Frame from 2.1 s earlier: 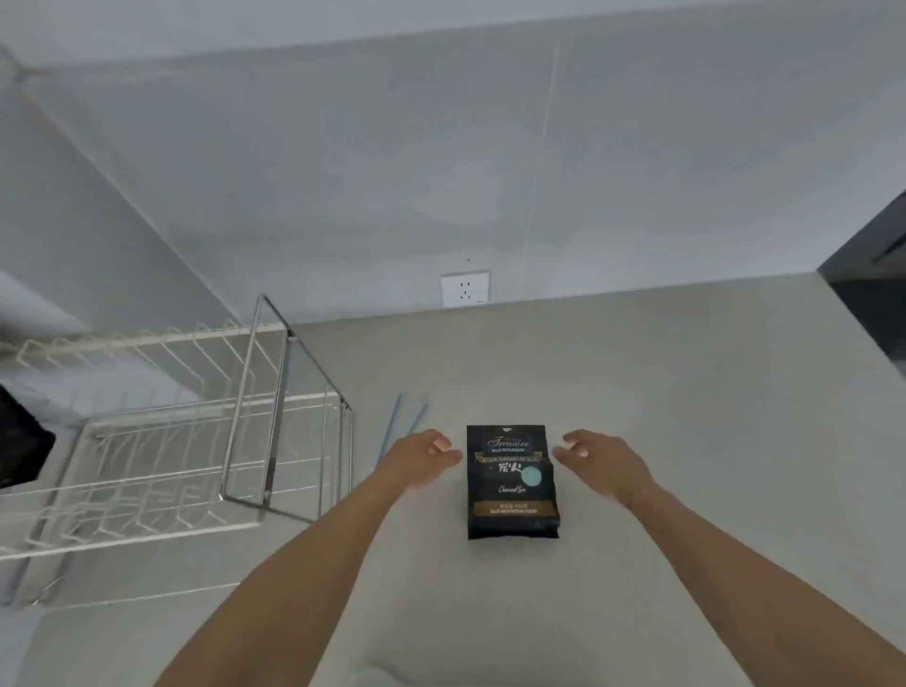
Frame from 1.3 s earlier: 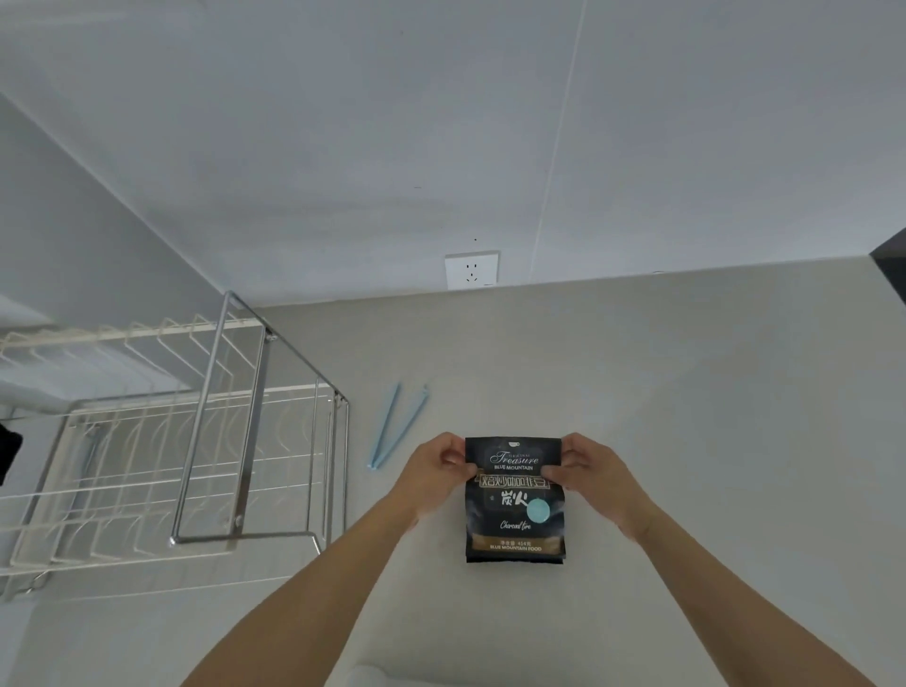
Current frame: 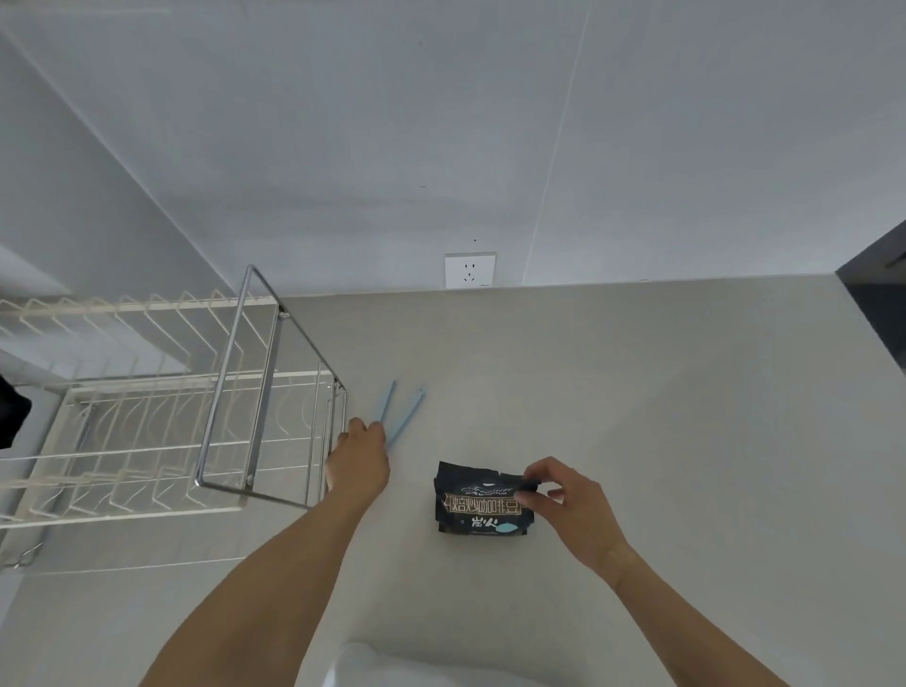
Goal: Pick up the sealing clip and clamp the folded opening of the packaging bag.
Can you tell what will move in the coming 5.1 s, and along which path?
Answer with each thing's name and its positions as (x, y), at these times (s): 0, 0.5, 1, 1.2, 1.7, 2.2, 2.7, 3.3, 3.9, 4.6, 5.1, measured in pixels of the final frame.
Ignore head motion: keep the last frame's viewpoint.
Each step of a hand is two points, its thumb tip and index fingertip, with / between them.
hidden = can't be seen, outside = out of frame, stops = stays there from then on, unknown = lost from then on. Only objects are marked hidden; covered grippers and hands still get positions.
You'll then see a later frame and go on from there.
small black coffee bag: (484, 500) (485, 503) (486, 507) (485, 507) (484, 509) (508, 514) (514, 520) (523, 523) (523, 524) (517, 522) (517, 529)
light blue sealing clip: (396, 416) (424, 486) (464, 482) (472, 481) (489, 503) (516, 503) (523, 502) (537, 504) (531, 506) (522, 504) (539, 507)
left hand: (376, 445)/(375, 440) (392, 509)/(395, 501) (430, 496)/(435, 488) (431, 499)/(433, 488) (455, 506)/(458, 485) (513, 504)/(507, 471) (518, 504)/(514, 482) (531, 501)/(531, 487) (523, 504)/(529, 493) (513, 482)/(518, 489) (528, 494)/(534, 489)
right hand: (521, 493)/(525, 488) (521, 489)/(523, 486) (528, 496)/(525, 491) (526, 498)/(523, 492) (544, 520)/(523, 497) (525, 513)/(519, 493) (534, 515)/(538, 489) (535, 508)/(547, 499) (533, 507)/(543, 498) (535, 498)/(537, 493) (532, 507)/(530, 491)

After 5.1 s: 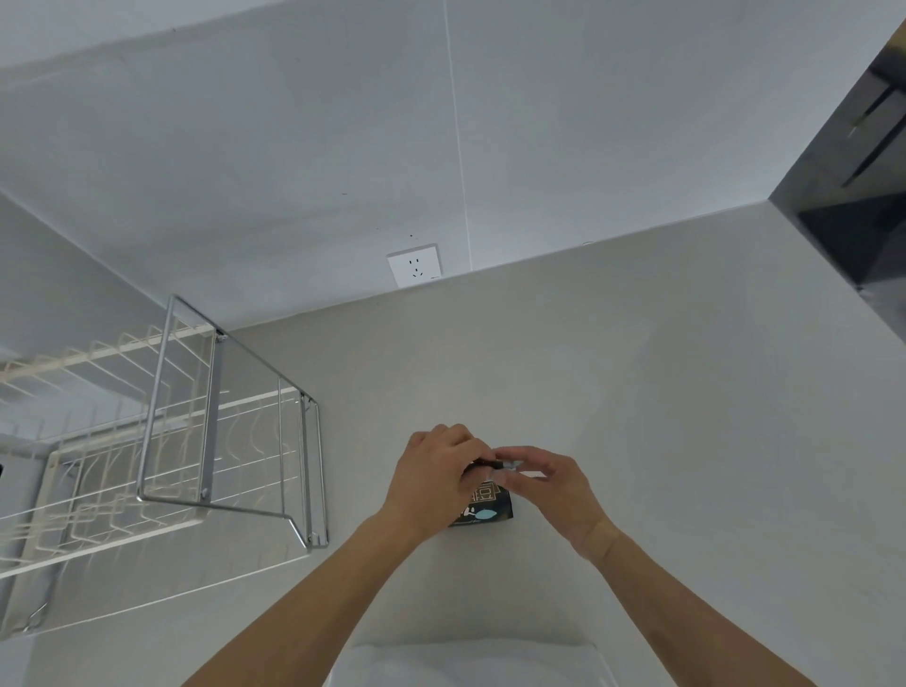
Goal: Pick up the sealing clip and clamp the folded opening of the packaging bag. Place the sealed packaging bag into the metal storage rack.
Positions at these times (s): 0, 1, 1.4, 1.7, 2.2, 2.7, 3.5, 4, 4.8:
small black coffee bag: (486, 497) (469, 492) (447, 497) (445, 503) (450, 519) (464, 522) (472, 526) (462, 519) (312, 321)
light blue sealing clip: (495, 470) (469, 476) (411, 476) (425, 485) (428, 500) (449, 500) (485, 502) (461, 501) (305, 280)
left hand: (488, 462)/(493, 455) (455, 467)/(459, 453) (421, 475)/(424, 460) (426, 476)/(424, 464) (424, 499)/(420, 485) (450, 497)/(441, 492) (459, 500)/(463, 497) (439, 561)/(426, 488) (258, 379)/(220, 280)
right hand: (495, 473)/(491, 458) (499, 472)/(499, 455) (423, 469)/(424, 458) (433, 468)/(430, 470) (429, 492)/(425, 485) (439, 504)/(444, 502) (469, 516)/(466, 497) (480, 550)/(491, 466) (354, 361)/(407, 258)

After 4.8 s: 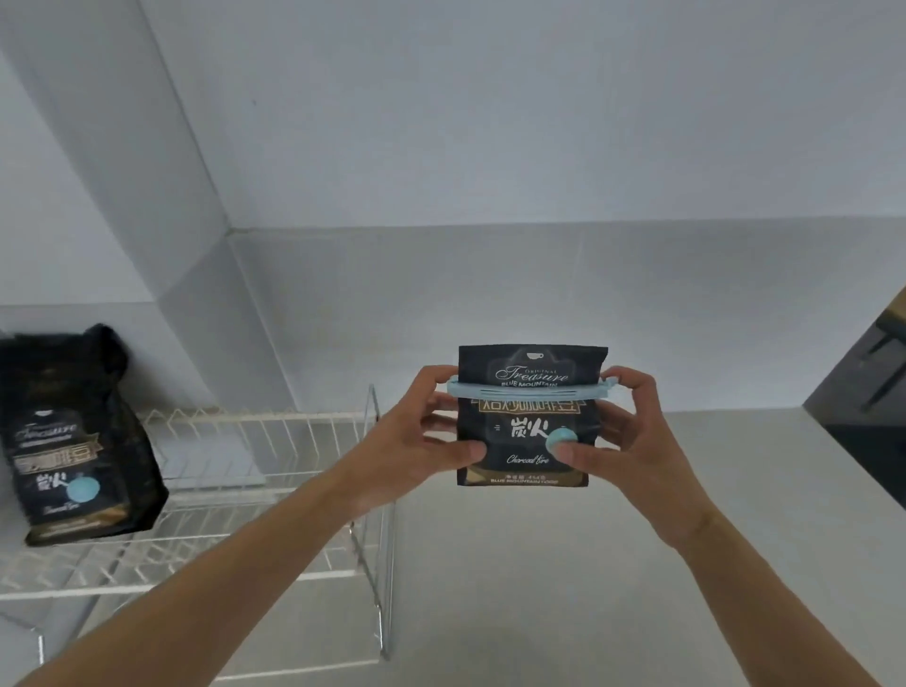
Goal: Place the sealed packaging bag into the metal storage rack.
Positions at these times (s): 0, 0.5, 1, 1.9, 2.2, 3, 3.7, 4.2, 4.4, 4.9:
small black coffee bag: (527, 418) (259, 410) (194, 451) (221, 472) (229, 444) (230, 441) (229, 448) (228, 450) (230, 454) (232, 447)
light blue sealing clip: (529, 391) (262, 385) (198, 428) (228, 442) (235, 417) stops
left hand: (476, 451)/(469, 380) (202, 450)/(197, 374) (146, 482)/(146, 420) (192, 504)/(197, 419) (205, 476)/(197, 408) (206, 493)/(189, 394) (206, 477)/(193, 403) (206, 480)/(190, 404) (207, 479)/(193, 410) (216, 484)/(196, 407)
right hand: (559, 450)/(595, 390) (273, 443)/(324, 380) (209, 476)/(248, 417) (231, 507)/(268, 428) (240, 477)/(277, 410) (236, 498)/(274, 401) (235, 471)/(281, 407) (243, 471)/(279, 413) (241, 472)/(278, 415) (242, 470)/(280, 407)

